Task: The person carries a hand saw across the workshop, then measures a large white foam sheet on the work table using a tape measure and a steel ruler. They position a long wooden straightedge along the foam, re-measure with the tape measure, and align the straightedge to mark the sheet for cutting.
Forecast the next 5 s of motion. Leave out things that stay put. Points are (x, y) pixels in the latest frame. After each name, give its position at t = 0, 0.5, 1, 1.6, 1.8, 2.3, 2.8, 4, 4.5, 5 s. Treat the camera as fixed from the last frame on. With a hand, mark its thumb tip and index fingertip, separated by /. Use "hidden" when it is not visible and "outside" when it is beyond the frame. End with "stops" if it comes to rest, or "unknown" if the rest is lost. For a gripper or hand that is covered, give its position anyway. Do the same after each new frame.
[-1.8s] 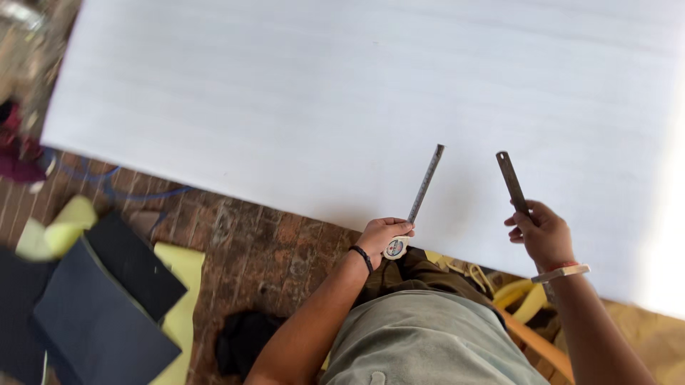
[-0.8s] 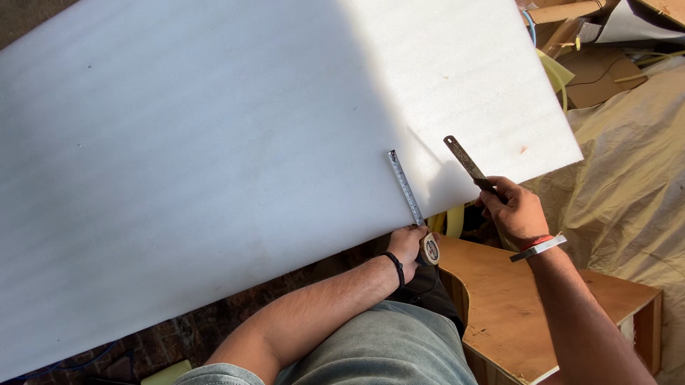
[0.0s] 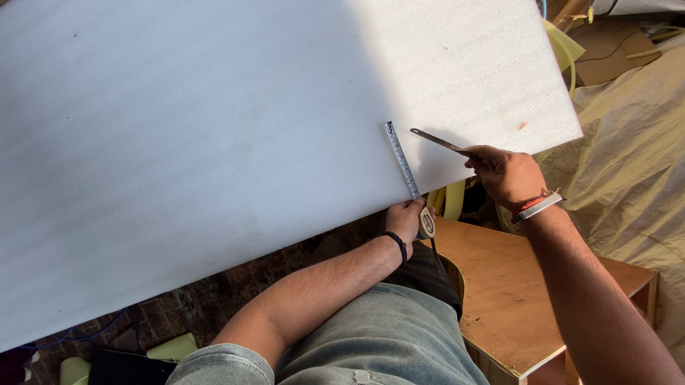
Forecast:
blue tape measure: (426, 222) (422, 218) (419, 215) (418, 214) (417, 215) (419, 219) (418, 217) (384, 222) (249, 231) (101, 353)
steel ruler-like blade: (482, 159) (477, 119) (459, 90) (478, 82) (537, 82) (432, 159) (411, 117) (419, 101) (370, 123) (175, 217)
left hand: (422, 195)/(430, 199) (419, 192)/(427, 196) (420, 193)/(428, 197) (417, 192)/(426, 196) (417, 195)/(425, 199) (418, 198)/(428, 204) (420, 196)/(429, 201) (392, 193)/(401, 200) (262, 198)/(284, 202) (129, 313)/(148, 293)
right hand: (472, 164)/(466, 152) (452, 118)/(448, 115) (447, 91)/(425, 92) (458, 98)/(438, 88) (505, 84)/(501, 76) (413, 157)/(423, 154) (384, 123)/(404, 130) (396, 103)/(404, 118) (343, 126)/(359, 124) (158, 229)/(166, 219)

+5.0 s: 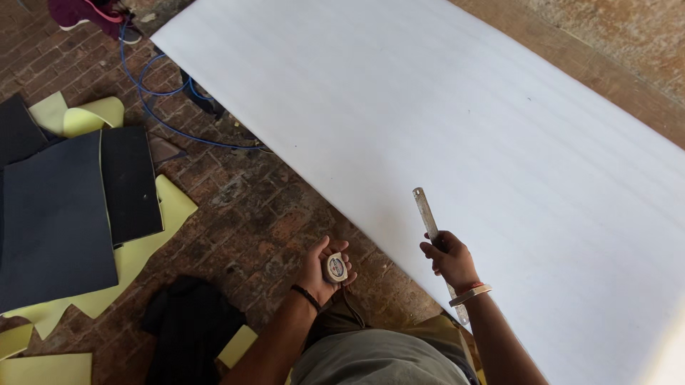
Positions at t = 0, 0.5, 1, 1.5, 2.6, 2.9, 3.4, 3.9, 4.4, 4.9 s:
blue tape measure: (336, 267) (222, 259) (165, 159) (158, 92) (237, 23) stops
steel ruler-like blade: (440, 255) (363, 167) (303, 95) (293, 83) (247, 143) (238, 124) (198, 130) (170, 154) (112, 195) (82, 220)
left hand: (326, 239)/(346, 246) (220, 247)/(223, 246) (162, 156)/(176, 160) (156, 94)/(176, 99) (209, 54)/(216, 45) (212, 43)/(211, 19) (208, 30)/(221, 25) (245, 37)/(266, 20) (222, 87)/(239, 82) (240, 128)/(272, 115)
right hand: (424, 245)/(425, 242) (347, 159)/(351, 153) (292, 85)/(295, 85) (287, 74)/(290, 76) (247, 131)/(252, 135) (238, 112)/(244, 117) (203, 118)/(210, 123) (177, 145)/(183, 149) (124, 189)/(130, 193) (100, 215)/(105, 217)

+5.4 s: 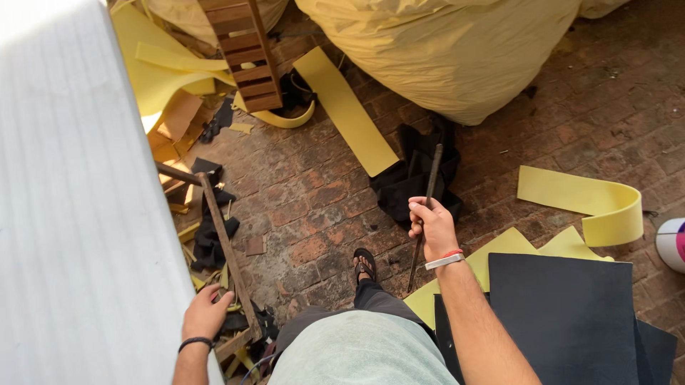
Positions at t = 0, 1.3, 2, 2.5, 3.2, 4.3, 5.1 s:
steel ruler-like blade: (425, 216) (421, 303) outside (463, 364) (429, 172) hidden (361, 51)
left hand: (231, 293)/(216, 285) (354, 192)/(361, 196) (372, 252)/(381, 253) (364, 255)/(371, 251) (309, 104)/(317, 102) (335, 20)/(339, 25) (240, 89)/(241, 87)
right hand: (412, 201)/(411, 201) (418, 281)/(417, 285) (449, 379)/outside (451, 343)/(446, 344) (417, 163)/(405, 158) outside (353, 51)/(349, 62)

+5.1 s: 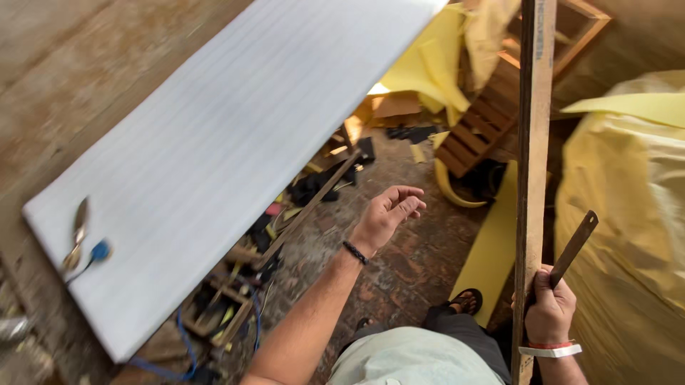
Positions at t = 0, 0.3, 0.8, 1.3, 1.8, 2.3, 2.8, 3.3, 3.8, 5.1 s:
steel ruler-like blade: (550, 283) (437, 232) (347, 140) (257, 184) (269, 177) (282, 175) (282, 182) (271, 195) (266, 196) (266, 181)
long wooden straightedge: (535, 107) (302, 132) (253, 235) (257, 210) (262, 195) (274, 199) (276, 200) (296, 206) (293, 205) (297, 187)
left hand: (412, 202)/(418, 196) (243, 208)/(236, 194) (180, 264)/(196, 260) (185, 278)/(189, 279) (113, 337)/(104, 353) (129, 340)/(121, 341) (132, 339)/(124, 336) (165, 278)/(139, 260) (163, 272)/(137, 257) (155, 270)/(137, 261)
right hand: (544, 274)/(529, 273) (429, 235)/(428, 238) (332, 143)/(335, 143) (251, 199)/(242, 190) (264, 188)/(258, 182) (280, 183)/(275, 174) (281, 192)/(272, 179) (270, 206)/(260, 195) (262, 207)/(254, 195) (264, 186)/(254, 172)

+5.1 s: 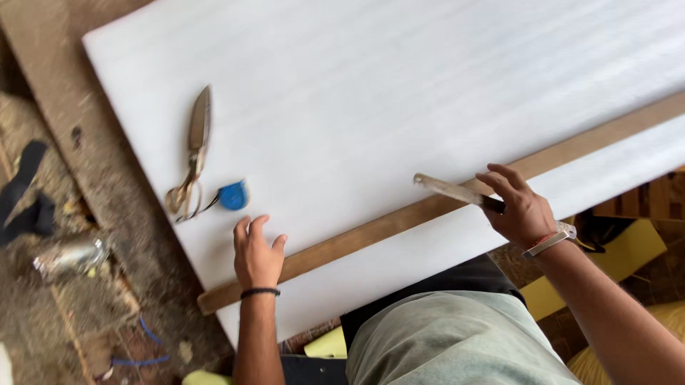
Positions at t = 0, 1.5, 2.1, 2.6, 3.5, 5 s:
steel ruler-like blade: (495, 204) (613, 90) (422, 187) (463, 179) (365, 174) (252, 253)
long wooden straightedge: (482, 187) (435, 191) (383, 196) (419, 191) (389, 192) (384, 183)
left hand: (287, 238)/(266, 216) (461, 167)/(440, 155) (287, 224)/(246, 264) (308, 223)/(270, 262) (301, 226)/(258, 253) (321, 231)/(262, 253)
right hand: (483, 204)/(480, 176) (597, 97)/(593, 86) (429, 196)/(426, 184) (456, 185)/(458, 175) (399, 183)/(382, 178) (250, 255)/(222, 256)

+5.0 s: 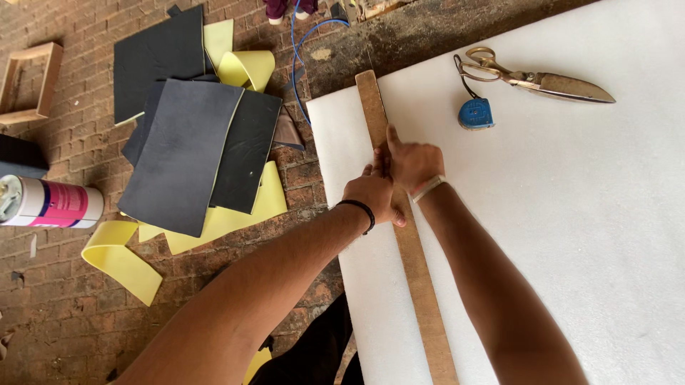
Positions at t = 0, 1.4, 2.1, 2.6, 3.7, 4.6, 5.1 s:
steel ruler-like blade: (390, 155) outside outside outside (447, 226) (434, 255) outside
left hand: (400, 230)/(387, 165) (434, 327)/(421, 253) outside/(454, 378) outside/(448, 379) (426, 275)/(419, 208) (428, 284)/(420, 216) (451, 331)/(442, 310)
right hand: (389, 153)/(393, 125) outside outside outside (450, 257)/(456, 232) (428, 275)/(436, 229) outside

